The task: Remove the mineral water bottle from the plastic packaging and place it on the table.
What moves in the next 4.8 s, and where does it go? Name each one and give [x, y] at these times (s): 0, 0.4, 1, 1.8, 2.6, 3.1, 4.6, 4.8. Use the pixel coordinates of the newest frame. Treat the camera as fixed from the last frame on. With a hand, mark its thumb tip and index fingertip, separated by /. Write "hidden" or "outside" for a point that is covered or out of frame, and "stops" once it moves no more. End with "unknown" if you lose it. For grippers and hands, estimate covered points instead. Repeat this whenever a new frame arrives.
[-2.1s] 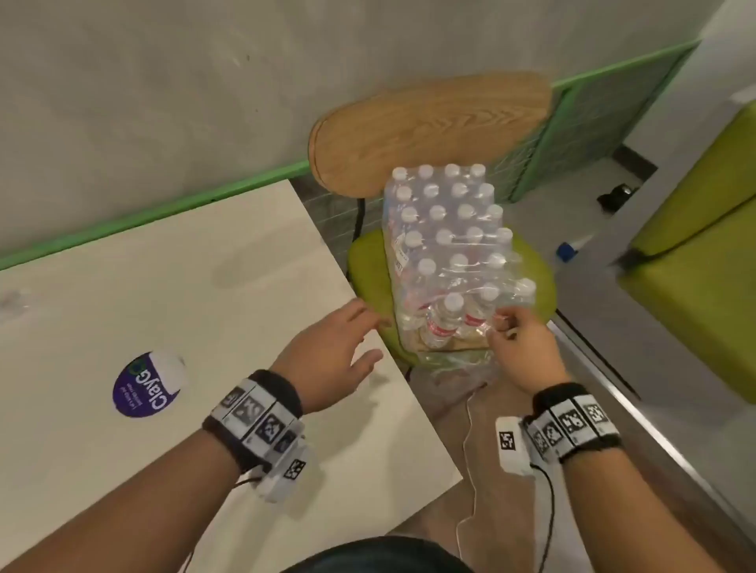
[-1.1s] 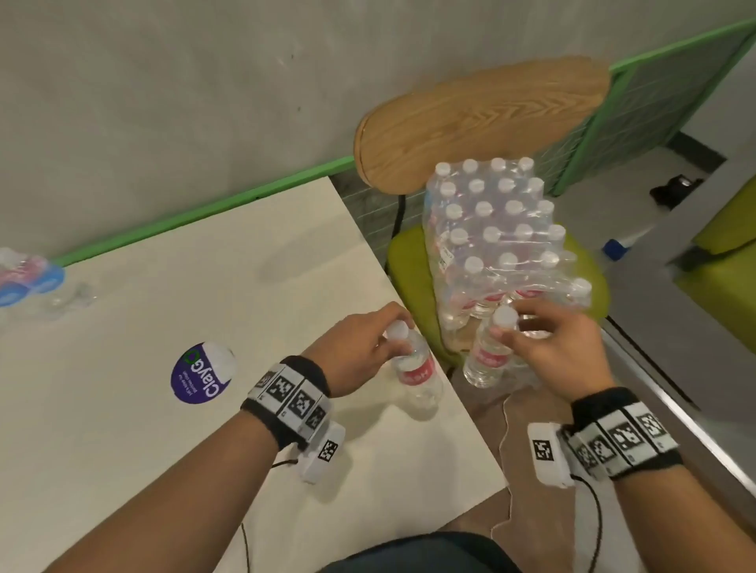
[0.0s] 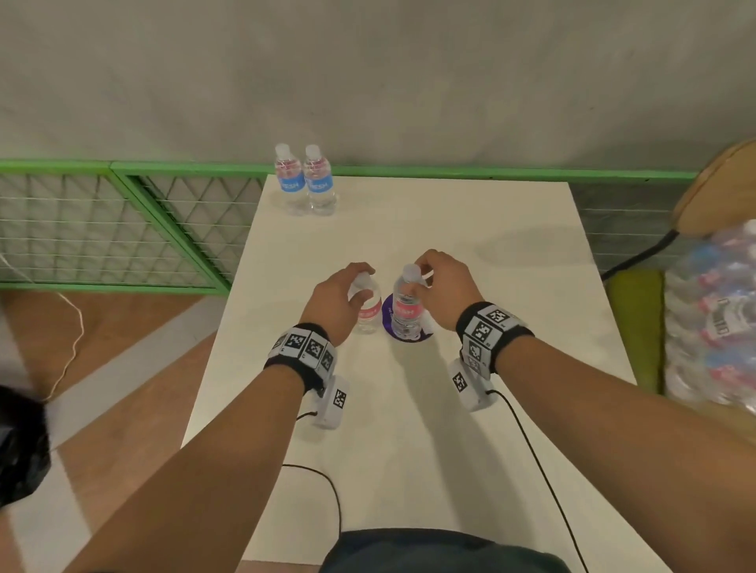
small water bottle with white cap: [367, 305] [367, 305] hidden hidden hidden hidden [367, 285] [367, 285]
small water bottle with white cap: outside outside outside outside outside outside [367, 326] [368, 323]
small water bottle with white cap: outside outside outside outside outside outside [428, 324] [426, 321]
left hand: [366, 292]/[372, 273] [369, 289]/[372, 271] [449, 281]/[458, 273] outside outside outside [373, 319]/[361, 297] [376, 314]/[366, 290]
right hand: [411, 285]/[417, 273] [409, 290]/[411, 276] [514, 340]/[513, 325] outside outside outside [430, 334]/[427, 299] [422, 326]/[417, 290]

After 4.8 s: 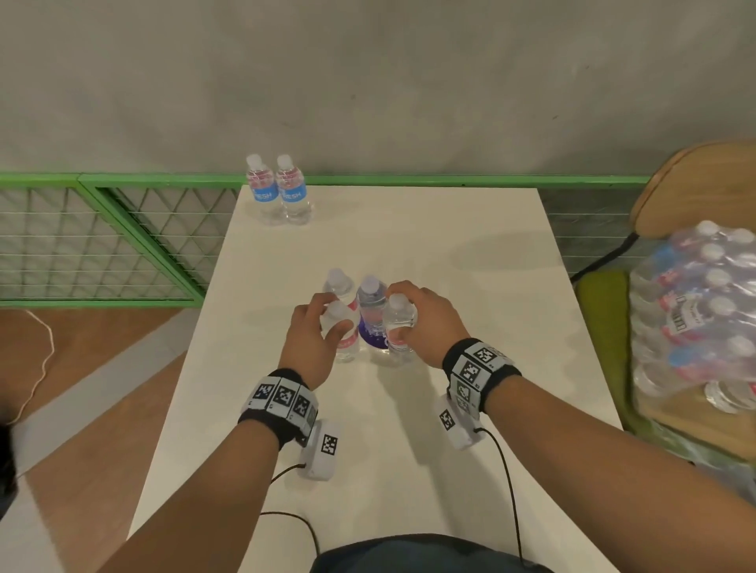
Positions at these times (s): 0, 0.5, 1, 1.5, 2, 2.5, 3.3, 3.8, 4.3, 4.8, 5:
small water bottle with white cap: [702, 355] [702, 355] [702, 355] [702, 355] [702, 355] [695, 346] [730, 412] [598, 338] [478, 307] [449, 264] [446, 264]
small water bottle with white cap: outside outside outside outside outside outside outside [681, 409] [535, 324] [476, 261] [472, 259]
left hand: [347, 322]/[337, 298] [355, 325]/[344, 301] [370, 302]/[368, 297] [702, 455]/[700, 456] outside [742, 395]/[744, 366] outside [649, 359]/[644, 311] [503, 306]/[492, 282] [462, 257]/[452, 239] [455, 257]/[448, 239]
right hand: [394, 332]/[388, 296] [393, 342]/[391, 307] [514, 350]/[510, 345] [739, 455]/[739, 443] outside outside outside [745, 375]/[735, 376] [546, 305]/[549, 290] [494, 261]/[490, 232] [490, 253]/[487, 228]

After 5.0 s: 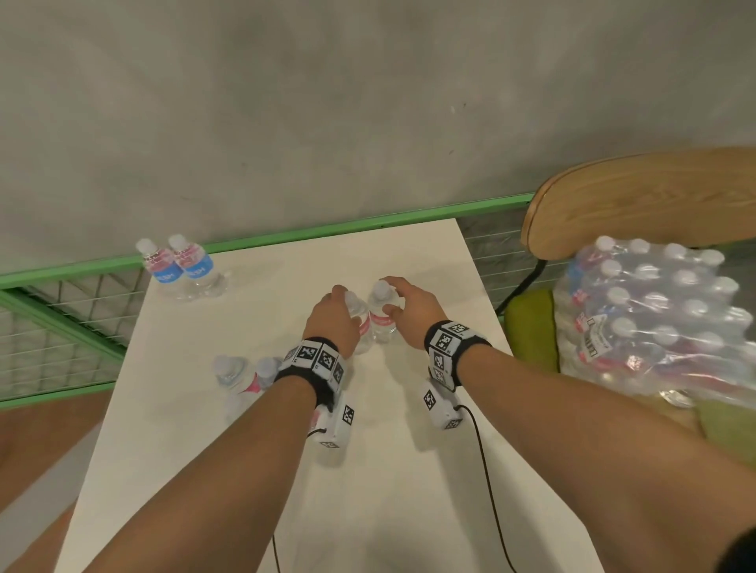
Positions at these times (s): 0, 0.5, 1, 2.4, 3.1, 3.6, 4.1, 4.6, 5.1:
small water bottle with white cap: [653, 347] [653, 347] [653, 347] [658, 390] [501, 402] [368, 379] [342, 353] [338, 352] [347, 348]
small water bottle with white cap: [697, 353] [697, 353] [697, 353] [705, 437] [606, 437] [425, 380] [383, 340] [380, 336] [378, 334]
left hand: [352, 319]/[346, 299] [374, 313]/[353, 281] [596, 380]/[588, 380] [684, 393]/[652, 397] [518, 390]/[514, 374] [380, 387]/[375, 351] [347, 353]/[330, 324] [342, 350]/[329, 322] [375, 348]/[371, 320]
right hand: [390, 308]/[385, 281] [419, 315]/[416, 285] [621, 441]/[606, 433] [697, 455]/[725, 429] [638, 400]/[635, 377] [415, 383]/[428, 355] [374, 344]/[382, 311] [369, 338]/[377, 306] [462, 384]/[459, 379]

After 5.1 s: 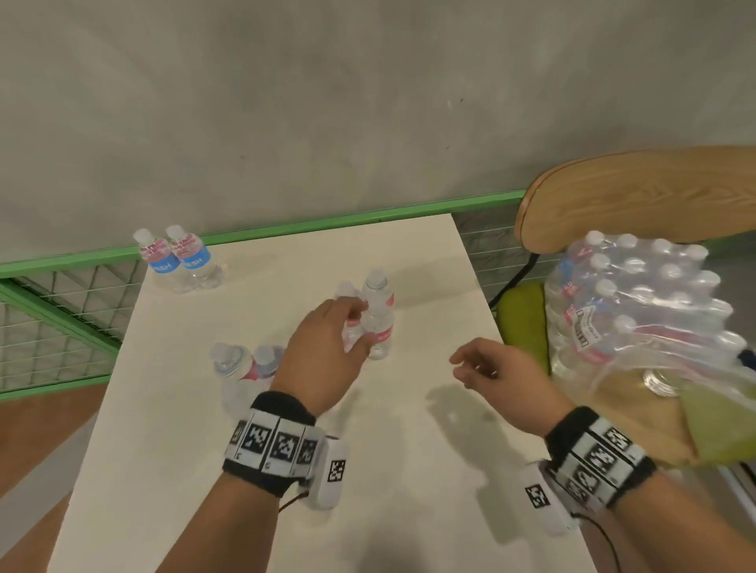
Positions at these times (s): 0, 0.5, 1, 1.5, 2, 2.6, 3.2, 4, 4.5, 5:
small water bottle with white cap: [607, 340] [607, 340] [607, 340] [622, 336] [621, 346] [619, 425] [416, 353] [420, 310] stops
small water bottle with white cap: [709, 354] [709, 354] [709, 354] [690, 365] [700, 417] [744, 479] [511, 390] [450, 308] stops
left hand: [374, 334]/[369, 308] [638, 471]/[642, 458] [639, 388]/[601, 372] [613, 355]/[599, 360] [624, 352]/[604, 371] [639, 437]/[620, 415] [429, 365]/[410, 333] [426, 321]/[408, 293] [425, 324]/[407, 308] [548, 421]/[544, 424]
right hand: [457, 370]/[454, 365] [680, 434]/[677, 415] [677, 381]/[684, 395] [690, 385]/[678, 382] [704, 387]/[685, 395] [727, 452]/[704, 439] [498, 376]/[514, 360] [447, 311]/[456, 280] [449, 318]/[465, 277] [560, 451]/[557, 451]

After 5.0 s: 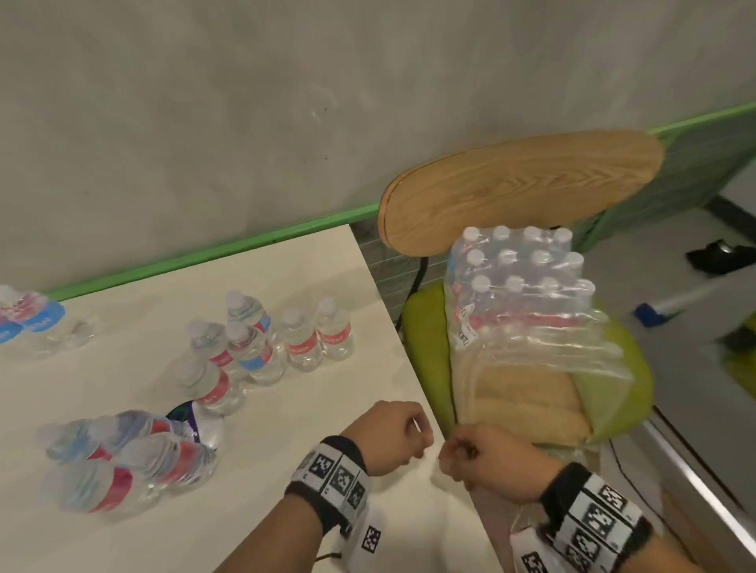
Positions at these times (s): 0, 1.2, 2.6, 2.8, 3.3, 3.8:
small water bottle with white cap: [508, 302] [516, 321] [293, 433] [255, 417] [252, 380] [250, 379]
small water bottle with white cap: [542, 304] [542, 357] [399, 429] [336, 414] [290, 367] [288, 367]
left hand: [430, 437]/[429, 441] [516, 332]/[511, 347] [301, 402]/[295, 388] [261, 400]/[248, 382] [260, 386]/[241, 359] [259, 385]/[231, 351]
right hand: [443, 469]/[443, 468] [536, 377]/[539, 369] [395, 407]/[406, 377] [324, 416]/[332, 376] [282, 380]/[281, 341] [282, 377]/[280, 336]

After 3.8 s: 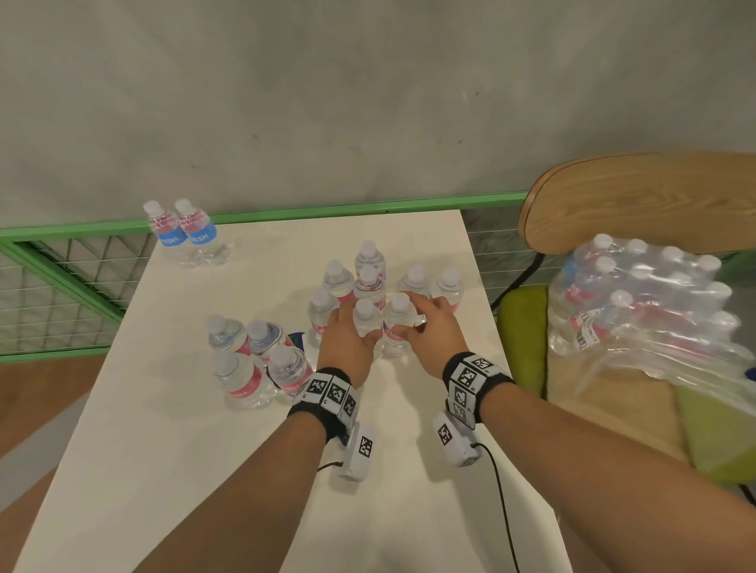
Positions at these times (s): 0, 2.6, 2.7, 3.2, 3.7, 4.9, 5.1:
small water bottle with white cap: [399, 323] [405, 308] stops
small water bottle with white cap: [605, 318] [621, 344] [623, 359] [574, 423] [399, 385] [396, 332] [396, 332]
small water bottle with white cap: [712, 333] [678, 366] [682, 373] [658, 419] [516, 413] [432, 321] [432, 320]
left hand: [377, 330]/[358, 295] [612, 375]/[605, 381] [616, 382]/[606, 386] [562, 425]/[547, 438] [410, 409]/[399, 380] [394, 355]/[385, 329] [395, 354]/[386, 329]
right hand: [399, 328]/[402, 292] [667, 411]/[657, 403] [667, 411]/[659, 403] [650, 404]/[654, 400] [506, 401]/[503, 392] [420, 340]/[444, 317] [419, 339]/[444, 313]

